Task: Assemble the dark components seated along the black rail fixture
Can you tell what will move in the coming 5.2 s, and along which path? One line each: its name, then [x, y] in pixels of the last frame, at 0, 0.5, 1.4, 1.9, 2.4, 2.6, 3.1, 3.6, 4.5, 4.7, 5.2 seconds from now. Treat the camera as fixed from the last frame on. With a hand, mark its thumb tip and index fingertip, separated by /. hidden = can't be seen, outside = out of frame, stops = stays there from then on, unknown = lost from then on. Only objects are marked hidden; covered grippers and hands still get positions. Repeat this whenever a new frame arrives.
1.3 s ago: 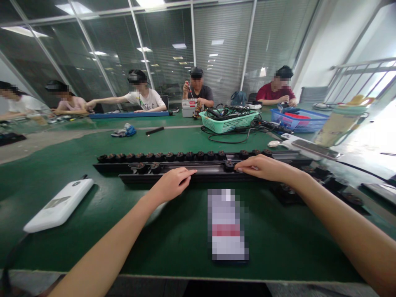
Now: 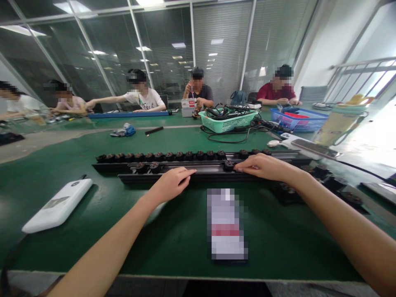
right hand: [240, 170]/[233, 172] [242, 170]/[234, 172] [242, 169]/[235, 172] [242, 170]/[238, 172] [240, 168]/[240, 172] [240, 166]/[239, 169] [239, 167]/[242, 171] [237, 169]/[242, 174] [237, 169]/[244, 174] stops

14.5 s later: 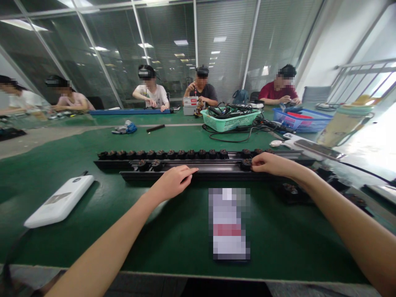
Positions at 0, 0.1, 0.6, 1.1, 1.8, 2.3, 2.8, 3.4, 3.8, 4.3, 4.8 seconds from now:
right hand: [251, 171]/[261, 170] [252, 170]/[262, 170] [252, 171]/[262, 170] [253, 171]/[262, 170] [254, 170]/[263, 170] [256, 170]/[264, 169] [257, 170]/[266, 170] [258, 170]/[266, 170] stops

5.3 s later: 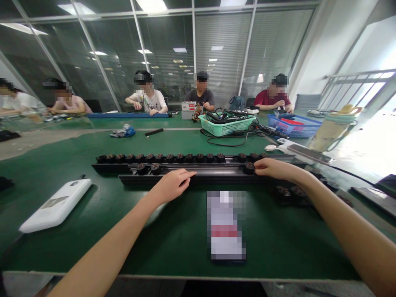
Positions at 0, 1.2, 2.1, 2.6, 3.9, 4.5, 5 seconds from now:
round black component: [249, 167] [251, 167] [252, 168] [253, 168] [257, 168] [259, 168] [261, 168]
right hand: [255, 175]/[263, 174] [255, 173]/[260, 176] [256, 173]/[261, 175] [256, 173]/[262, 174] [261, 173]/[268, 174] [263, 173]/[270, 174] [264, 173]/[271, 173]

